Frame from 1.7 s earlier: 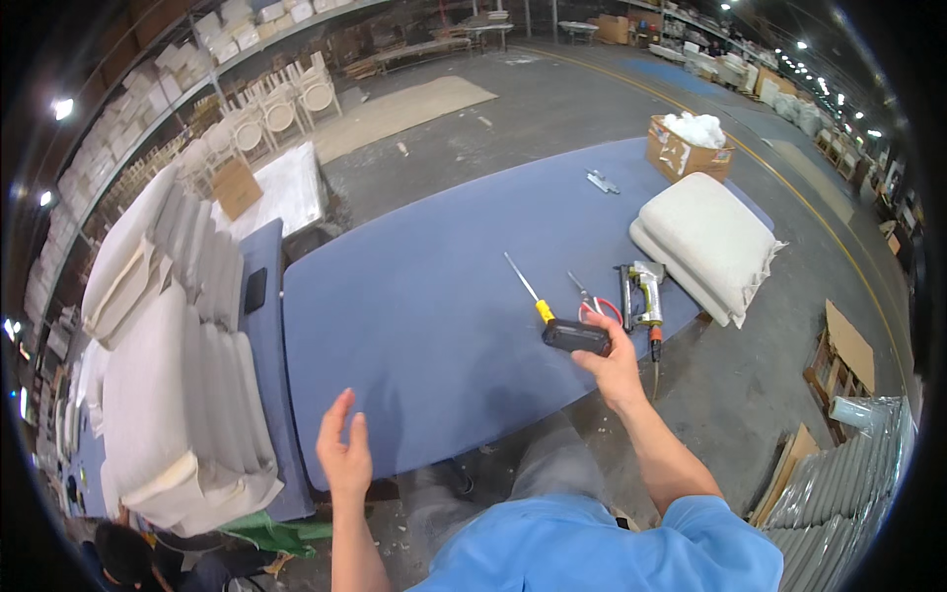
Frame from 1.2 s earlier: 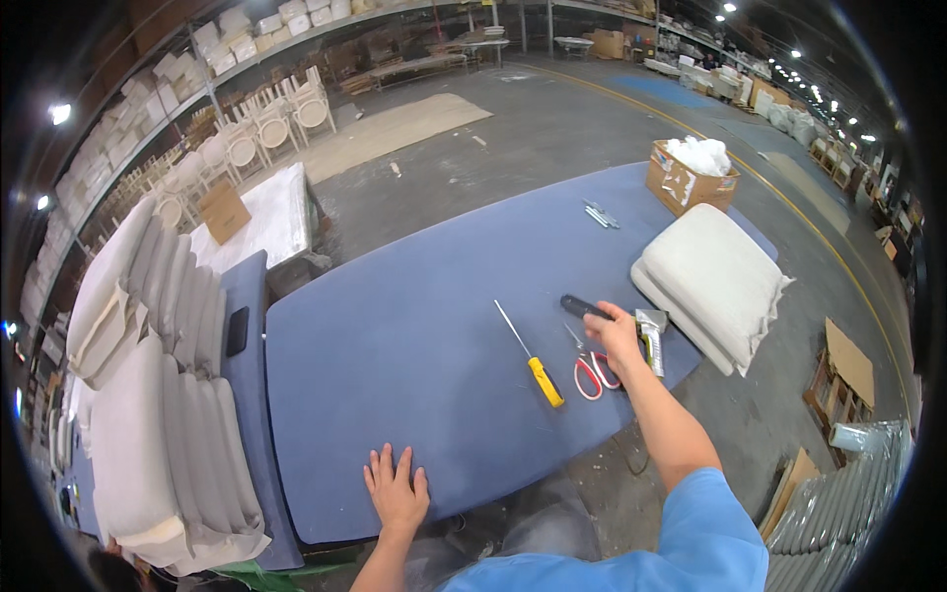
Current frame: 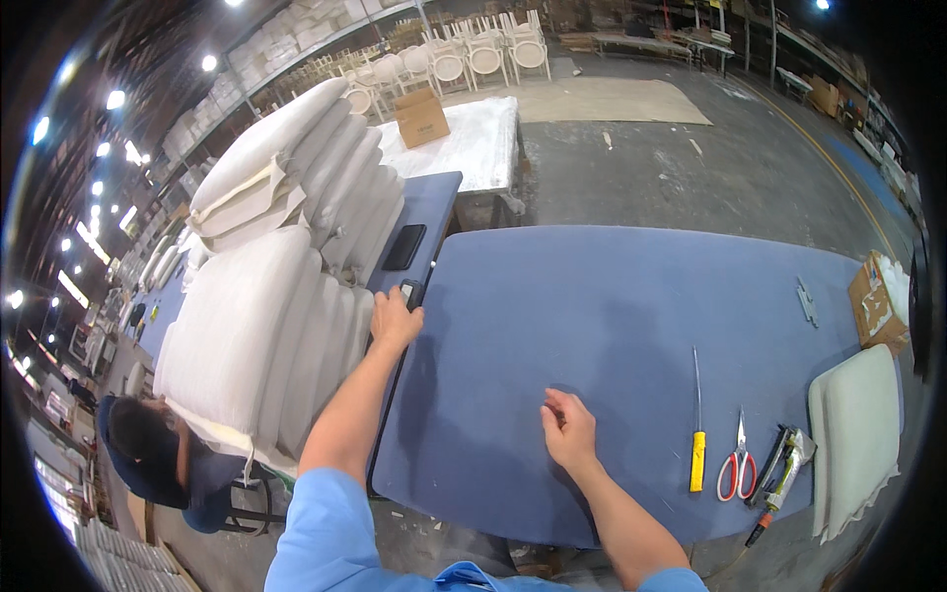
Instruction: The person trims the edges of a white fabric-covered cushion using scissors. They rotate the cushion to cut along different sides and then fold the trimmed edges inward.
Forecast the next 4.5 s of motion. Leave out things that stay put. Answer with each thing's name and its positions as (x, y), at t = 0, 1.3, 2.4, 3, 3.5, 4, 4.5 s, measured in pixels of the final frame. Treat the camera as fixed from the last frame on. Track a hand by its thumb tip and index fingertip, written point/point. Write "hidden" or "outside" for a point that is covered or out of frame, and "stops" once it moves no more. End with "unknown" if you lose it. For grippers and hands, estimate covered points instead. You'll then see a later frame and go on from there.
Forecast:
small black boxy device: (407, 295) (390, 299) (398, 240) (380, 251) (380, 251) (404, 233) (534, 233)
black smartphone: (404, 247) (404, 247) (404, 247) (404, 247) (404, 247) (406, 231) (539, 230)
left hand: (420, 309)/(395, 289) (382, 253)/(384, 256) (424, 256)/(406, 242) (493, 541)/(495, 514) (408, 277)/(368, 265) (412, 241)/(386, 236) (536, 248)/(516, 219)
right hand: (545, 408)/(549, 390) (546, 412)/(546, 400) (542, 410)/(546, 399) (533, 409)/(539, 392) (521, 436)/(525, 414) (523, 446)/(529, 417) (520, 437)/(525, 410)

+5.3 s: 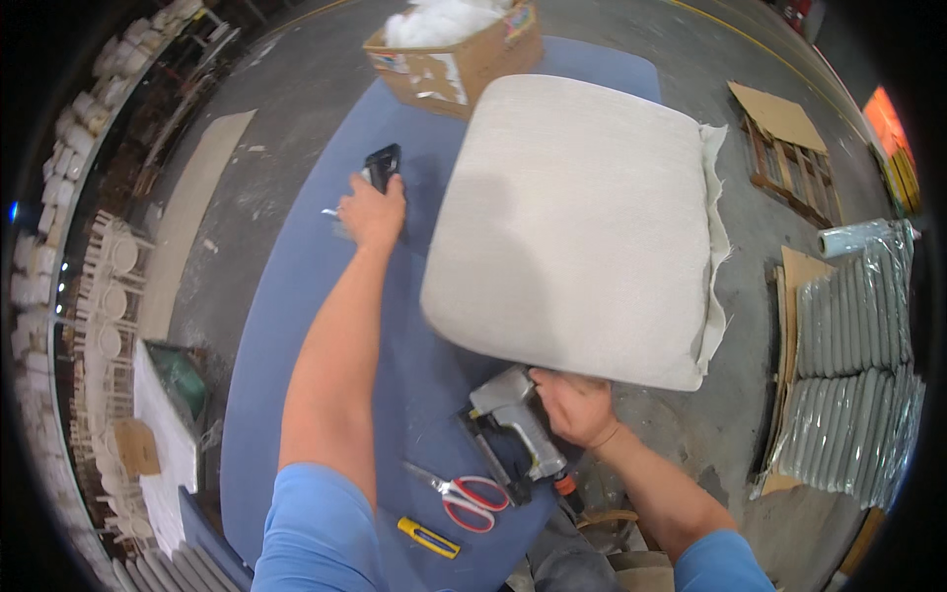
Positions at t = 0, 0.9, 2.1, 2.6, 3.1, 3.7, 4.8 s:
small black boxy device: (380, 169) (392, 153) stops
yellow-handled screwdriver: (408, 527) (408, 527) (408, 527) (398, 506) (420, 456) (432, 450) (432, 450)
left hand: (398, 177)/(358, 178) (338, 352)/(287, 304) outside outside outside outside outside
right hand: (548, 388)/(539, 373) (558, 359)/(554, 345) outside (423, 521)/(414, 503) (434, 478)/(431, 464) outside (504, 545)/(498, 533)

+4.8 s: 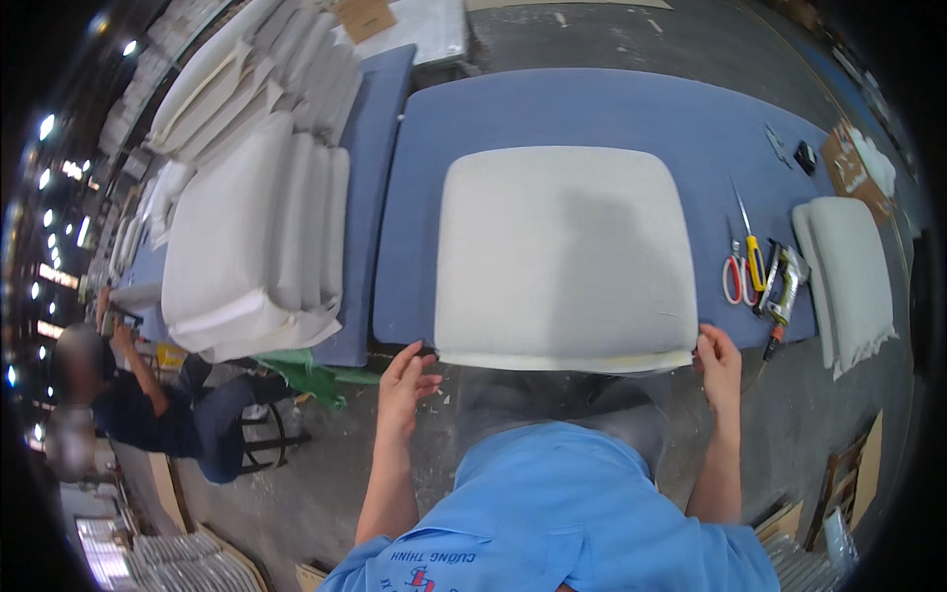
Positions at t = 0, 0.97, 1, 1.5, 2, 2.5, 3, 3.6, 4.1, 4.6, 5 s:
red and white scissors: (735, 268) (735, 268) (735, 268) (735, 268) (735, 268) (742, 266) (704, 287) (514, 404) (497, 378) stops
white fabric-covered cushion: (565, 255) (553, 264) (554, 263) (563, 262) (581, 269) (556, 263) (528, 280) (504, 279) (488, 273) (482, 277) (480, 280)
left hand: (416, 357)/(419, 345) (457, 362)/(456, 369) (458, 362)/(458, 368) (456, 358)/(460, 344) (453, 362)/(459, 357) (456, 367)/(462, 354) (469, 367)/(474, 355) (473, 364)/(478, 359) (477, 366)/(479, 362) (474, 364)/(471, 359) (473, 367)/(471, 364)
right hand: (703, 333)/(698, 326) (702, 332)/(696, 333) (703, 333)/(697, 333) (695, 342)/(689, 337) (720, 316)/(716, 318) (733, 272)/(740, 252) (709, 302)/(709, 276) (542, 418)/(536, 393) (512, 380)/(533, 375) (511, 379)/(532, 372) (502, 381)/(532, 371)

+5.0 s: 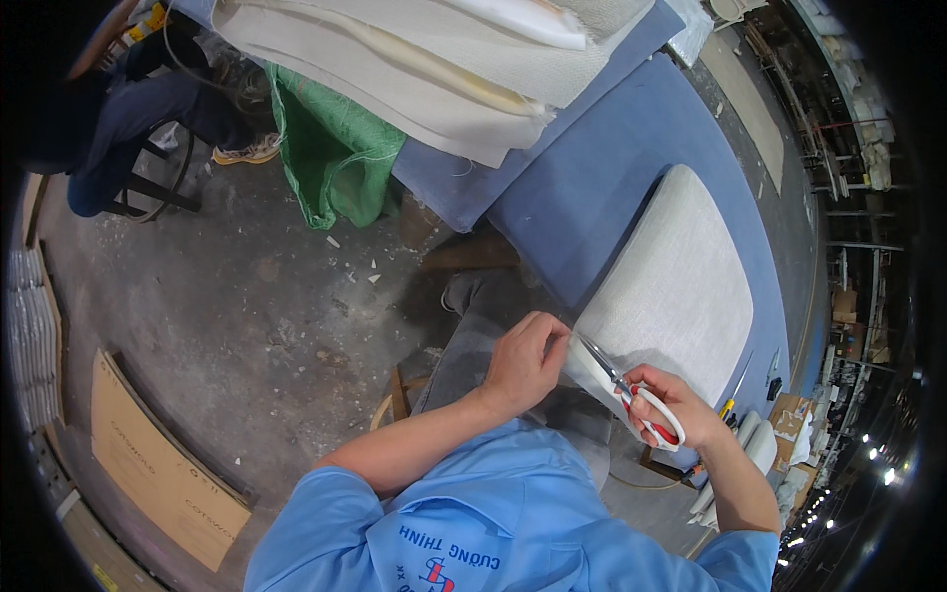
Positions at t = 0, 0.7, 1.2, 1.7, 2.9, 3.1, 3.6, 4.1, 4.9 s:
red and white scissors: (627, 391) (626, 388) (628, 392) (629, 397) (624, 445) (609, 448) (575, 420) (579, 414) (579, 408)
white fabric-covered cushion: (670, 293) (669, 291) (672, 291) (676, 293) (689, 318) (697, 333) (706, 347) stops
left hand: (564, 339)/(562, 332) (562, 339)/(561, 334) (556, 332)/(557, 331) (559, 328)/(558, 321) (543, 340)/(541, 333) (555, 324)/(551, 322) (549, 318)/(547, 324) stops
right hand: (628, 399)/(621, 393) (626, 403)/(621, 394) (624, 411)/(623, 396) (625, 401)/(617, 398) (621, 452)/(586, 435) (607, 444)/(571, 433) (568, 413)/(538, 407) (569, 410)/(538, 399) (567, 406)/(541, 392)

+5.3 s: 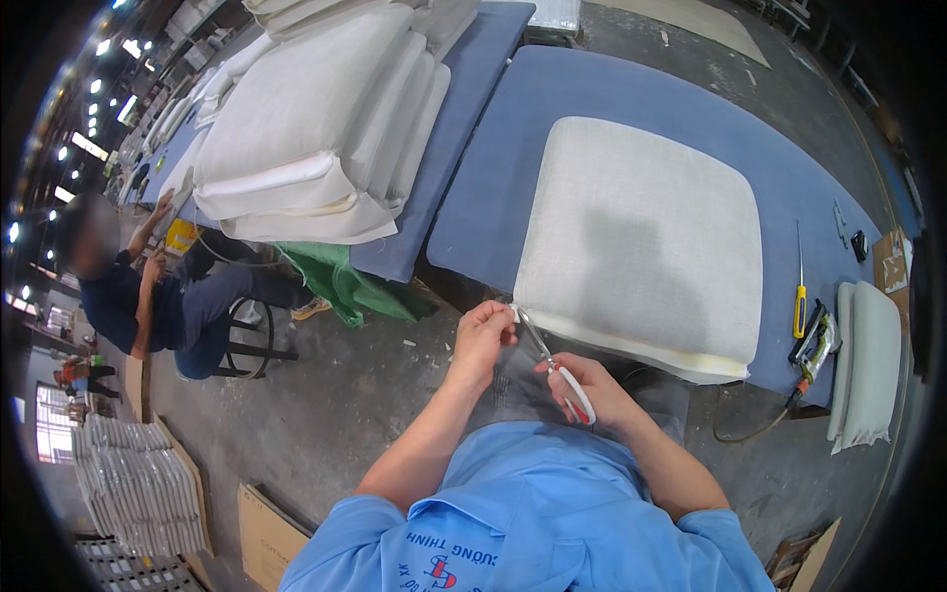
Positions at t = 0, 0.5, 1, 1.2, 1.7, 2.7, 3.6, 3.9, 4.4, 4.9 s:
red and white scissors: (555, 367) (556, 363) (728, 378) (750, 377) (752, 367) (766, 355) (611, 421) (587, 414) (563, 397) (561, 397)
left hand: (511, 312)/(513, 317) (510, 323)/(513, 329) (482, 321)/(489, 303) (513, 313)/(512, 305) (491, 313)/(490, 314) (489, 366)/(495, 361) (550, 345)/(551, 354) (548, 344)/(543, 359) stops
right hand: (548, 371)/(539, 374) (549, 371)/(539, 369) (702, 376)/(718, 362) (733, 373)/(751, 366) (734, 358)/(748, 353) (746, 347)/(763, 339) (629, 404)/(594, 430) (589, 397)/(570, 426) (557, 395)/(551, 415) (550, 398)/(547, 412)

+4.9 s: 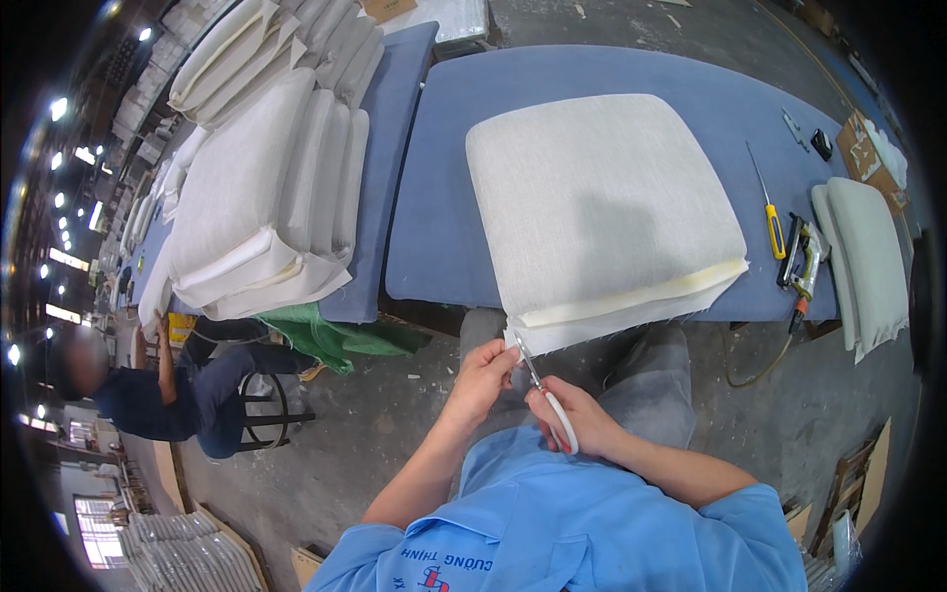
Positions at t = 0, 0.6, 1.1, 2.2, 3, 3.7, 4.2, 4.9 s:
red and white scissors: (542, 391) (540, 384) (538, 373) (593, 343) (586, 347) (700, 271) (748, 213) (733, 301)
small white fabric scrap: hidden (511, 340) (511, 343) (556, 377) (452, 345) hidden hidden hidden
left hand: (516, 348)/(519, 364) (514, 350)/(518, 363) (513, 352)/(515, 366) (550, 392)/(548, 396) (451, 357)/(451, 354) (309, 340)/(326, 348) (500, 266)/(511, 276) (449, 275)/(454, 268)
right hand: (529, 394)/(535, 408) (527, 387)/(528, 397) (525, 377)/(528, 387) (573, 374)/(576, 334) (569, 367)/(570, 335) (679, 291)/(687, 274) (730, 197)/(737, 192) (716, 296)/(722, 284)

